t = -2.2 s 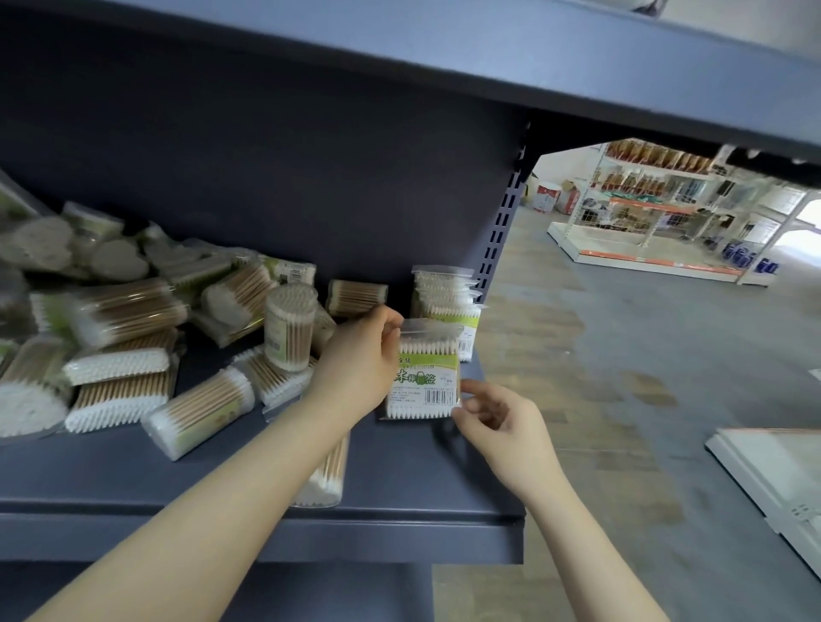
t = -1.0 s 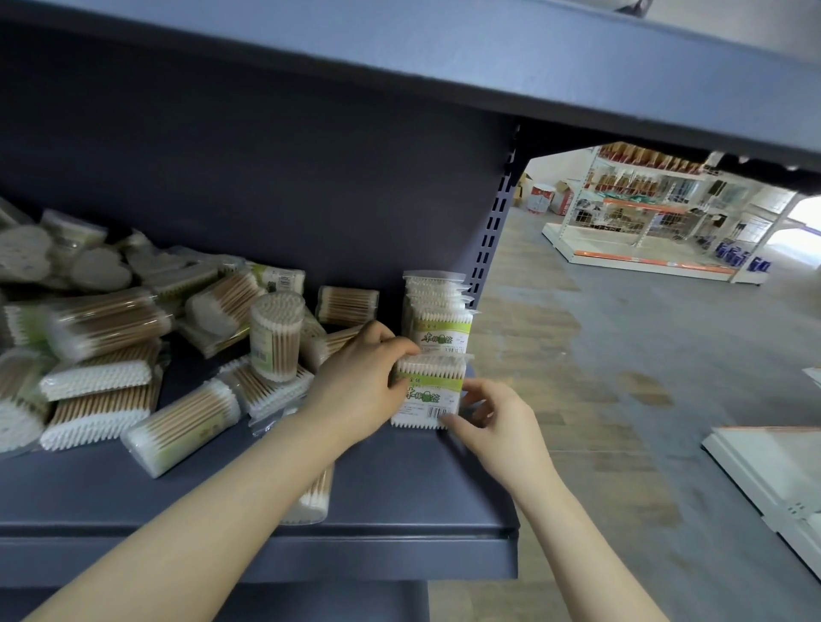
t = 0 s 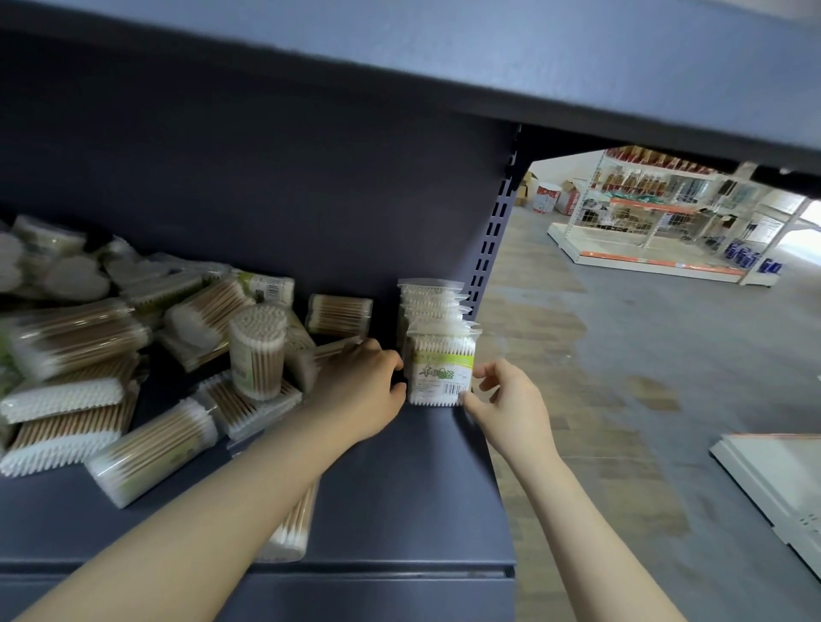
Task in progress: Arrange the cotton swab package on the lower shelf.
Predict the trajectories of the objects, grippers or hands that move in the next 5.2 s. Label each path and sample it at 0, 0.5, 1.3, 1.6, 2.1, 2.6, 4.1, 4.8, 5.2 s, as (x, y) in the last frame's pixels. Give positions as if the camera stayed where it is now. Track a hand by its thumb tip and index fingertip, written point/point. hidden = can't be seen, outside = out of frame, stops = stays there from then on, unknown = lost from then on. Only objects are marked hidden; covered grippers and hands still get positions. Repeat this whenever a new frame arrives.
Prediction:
left hand: (408, 373)/(404, 352) (418, 378)/(408, 359) (407, 380)/(394, 357) (388, 376)/(377, 354) (329, 371)/(331, 376) (190, 407)/(205, 393) outside/(18, 364) outside outside
right hand: (460, 388)/(473, 379) (454, 386)/(462, 371) (442, 385)/(449, 366) (445, 391)/(452, 375) (444, 409)/(441, 404) (344, 401)/(339, 388) (129, 291)/(117, 273) (7, 366)/(1, 352) outside

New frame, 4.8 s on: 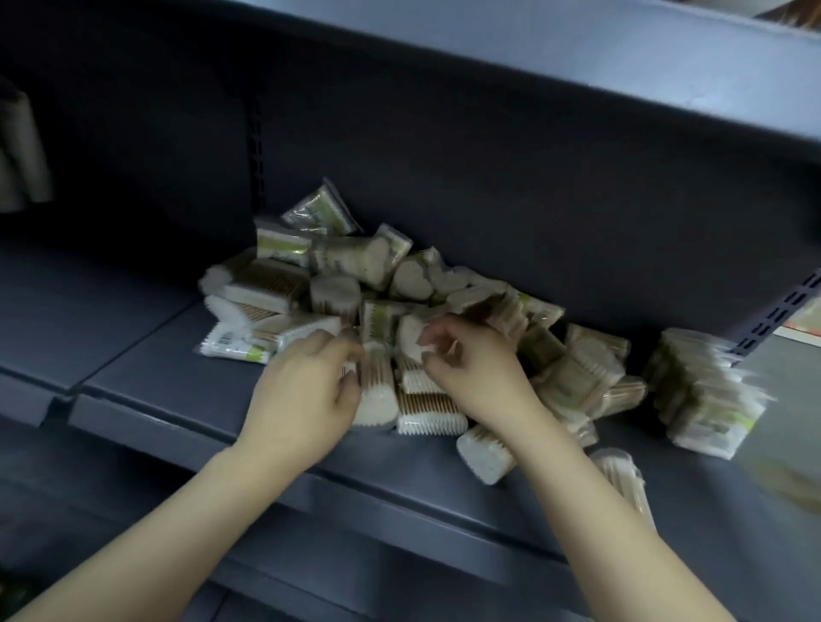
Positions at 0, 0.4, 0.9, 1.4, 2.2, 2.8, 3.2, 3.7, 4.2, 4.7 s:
flat cotton swab bag with green label: (312, 368) (312, 368) (318, 373) (320, 358) (388, 367) (496, 399) (572, 423) (660, 420) (715, 449) (723, 482)
left hand: (348, 379)/(356, 361) (278, 425)/(288, 405) (275, 405)/(276, 325) (291, 399)/(285, 306) (328, 395)/(326, 327) (435, 381)/(432, 387) (526, 402)/(517, 393) (626, 410)/(607, 384) (646, 438)/(656, 400) (678, 440)/(683, 393)
right hand: (425, 353)/(416, 340) (338, 417)/(337, 373) (335, 393)/(336, 356) (329, 375)/(333, 349) (419, 384)/(416, 358) (530, 439)/(537, 414) (611, 481)/(617, 462) (689, 484)/(709, 460) (749, 481)/(796, 479) (750, 506)/(772, 474)

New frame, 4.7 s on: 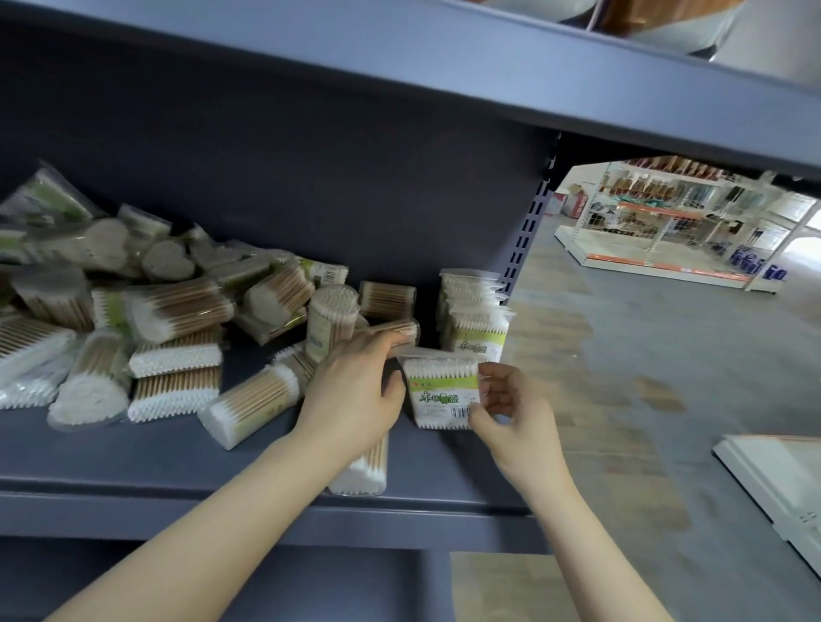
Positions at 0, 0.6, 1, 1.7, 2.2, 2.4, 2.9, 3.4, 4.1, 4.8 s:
flat cotton swab bag with green label: (443, 390) (470, 384) (488, 363) (483, 355) (477, 348) stops
flat cotton swab bag with green label: (298, 362) (298, 362) (298, 362) (298, 362) (298, 362) (298, 362) (298, 362) (298, 362) (335, 374) (340, 350)
clear heart-shaped cotton swab tub: (332, 322) (332, 322) (332, 322) (332, 322) (332, 322) (332, 322) (332, 322) (333, 326) (399, 300) (417, 315)
left hand: (398, 362)/(406, 320) (449, 362)/(460, 333) (445, 381)/(457, 356) (440, 374)/(452, 342) (405, 365)/(405, 341) (378, 356)/(379, 351) (247, 367)/(255, 362) (214, 364)/(225, 365) (334, 352)/(313, 329) (353, 353)/(327, 324)
right hand: (471, 405)/(472, 372) (482, 395)/(491, 360) (500, 368)/(511, 342) (487, 366)/(486, 344) (468, 373)/(476, 358) (442, 371)/(443, 359) (357, 332)/(364, 306) (312, 313)/(336, 272) (385, 292)/(402, 242) (402, 307)/(419, 257)

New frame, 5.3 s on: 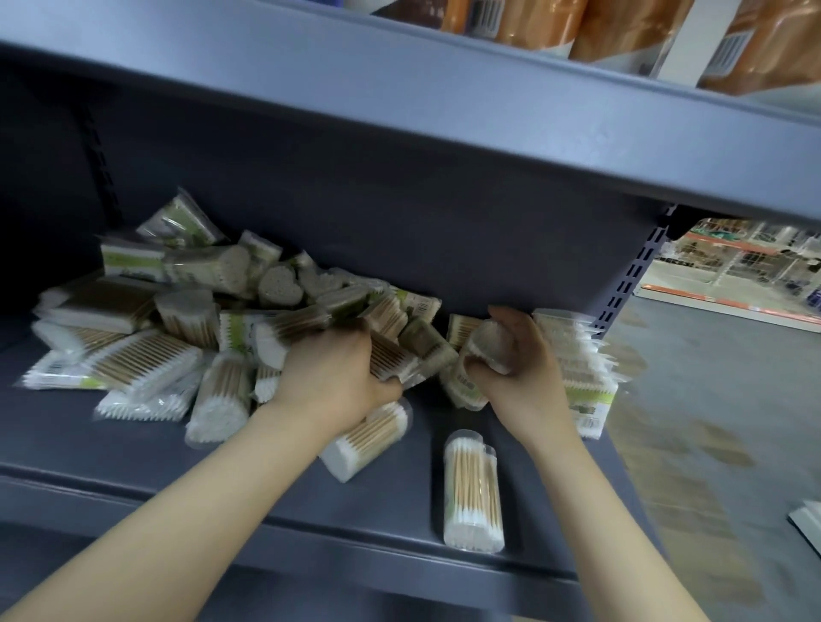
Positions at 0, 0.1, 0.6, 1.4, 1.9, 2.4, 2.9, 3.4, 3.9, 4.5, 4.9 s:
flat cotton swab bag with green label: (384, 359) (374, 366) (326, 394) (387, 416) (464, 425) (517, 435) (557, 434) (576, 416) (569, 423) (550, 418) (534, 374)
clear heart-shaped cotton swab tub: (478, 364) (470, 362) (409, 359) (408, 367) stops
left hand: (403, 367)/(376, 330) (388, 372)/(358, 342) (345, 394)/(311, 348) (408, 414)/(367, 362) (485, 430)/(439, 375) (542, 441)/(497, 390) (546, 428)/(556, 381) (544, 426)/(559, 373) (546, 443)/(561, 413) (543, 402)/(542, 329) (523, 359)/(518, 333)
right hand: (468, 361)/(485, 305) (456, 361)/(472, 304) (393, 357)/(411, 309) (447, 367)/(430, 355) (536, 422)/(525, 405) (549, 464)/(550, 428) (595, 443)/(603, 425) (630, 413)/(626, 419) (615, 382)/(612, 397) (591, 386)/(589, 394) (601, 363)/(589, 356)

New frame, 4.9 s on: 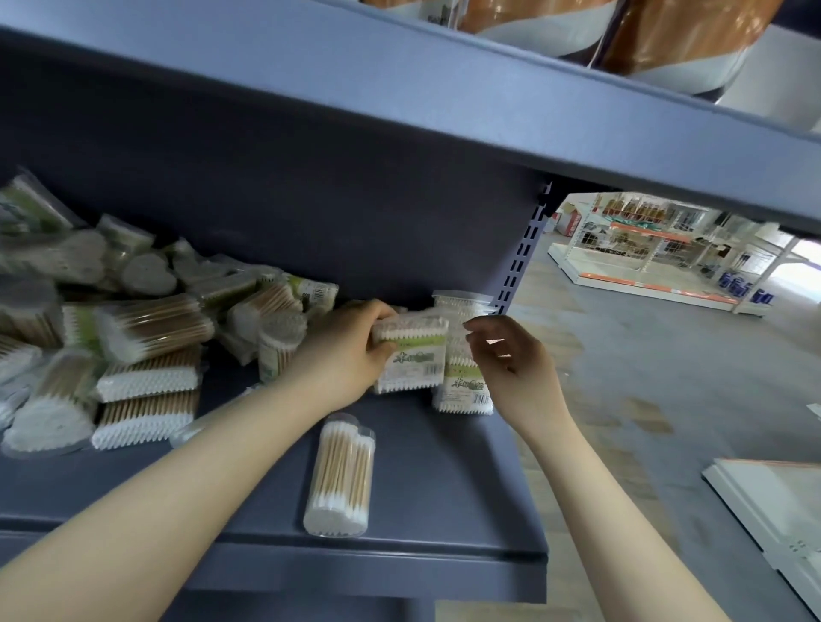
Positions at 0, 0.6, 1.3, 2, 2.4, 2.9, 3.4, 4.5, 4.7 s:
flat cotton swab bag with green label: (410, 351) (344, 293) (318, 284) (296, 275) (287, 274) (280, 274) (327, 282) (403, 330) (402, 336)
clear heart-shaped cotton swab tub: (281, 344) (281, 344) (281, 344) (268, 349) (259, 351) (248, 351) hidden (253, 348) (253, 348)
clear heart-shaped cotton swab tub: hidden (367, 362) (357, 365) (323, 367) (309, 365) (298, 362) (300, 344) stops
clear tub of wooden cotton swabs: (373, 321) (373, 321) (376, 318) (349, 315) (337, 313) (327, 311) stops
clear heart-shaped cotton swab tub: (341, 476) (341, 476) (341, 476) (344, 483) (333, 489) (318, 487) stops
left hand: (398, 337)/(397, 312) (318, 278)/(322, 252) (291, 264)/(293, 241) (269, 257)/(269, 234) (258, 256)/(258, 232) (251, 257)/(251, 232) (295, 259)/(300, 236) (391, 308)/(392, 296) (385, 317)/(396, 296)
right hand: (476, 337)/(461, 330) (404, 357)/(399, 323) (397, 319)/(408, 310) (371, 317)/(371, 310) (357, 315)/(358, 310) (352, 311)/(349, 311) (391, 331)/(392, 314) (474, 326)/(459, 311) (471, 323)/(457, 313)

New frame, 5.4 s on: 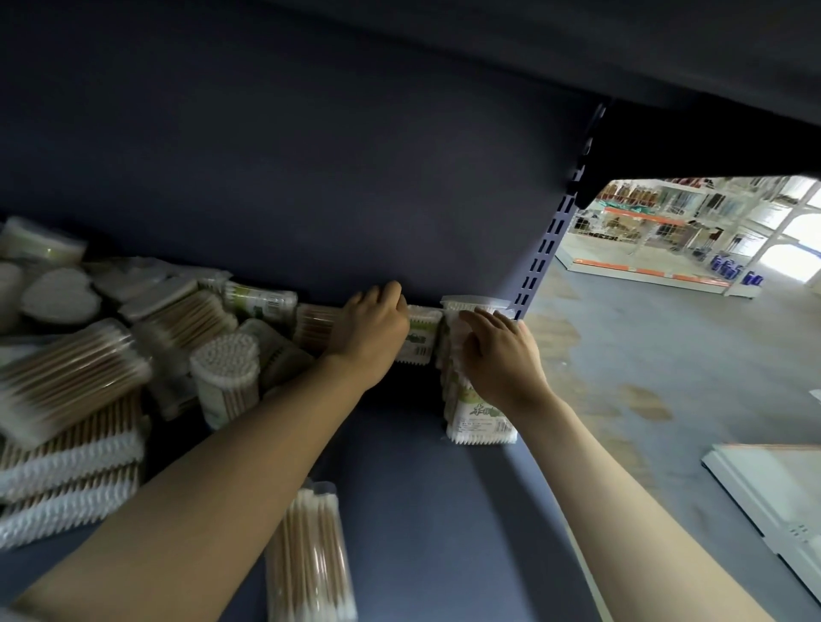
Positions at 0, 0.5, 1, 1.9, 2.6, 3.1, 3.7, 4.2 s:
clear heart-shaped cotton swab tub: (69, 381) (69, 381) (69, 381) (69, 381) (69, 381) (69, 381) (73, 381) (85, 386)
left hand: (361, 363)/(378, 334) (354, 361)/(381, 335) (376, 368)/(393, 323) (364, 409)/(374, 389) (94, 505)/(115, 490) (0, 516)/(40, 495) outside outside
right hand: (474, 329)/(462, 321) (471, 335)/(459, 344) (476, 323)/(468, 297) (459, 379)/(435, 361) (306, 408)/(282, 383) (222, 409)/(200, 379) (37, 376)/(74, 313) outside/(45, 333)

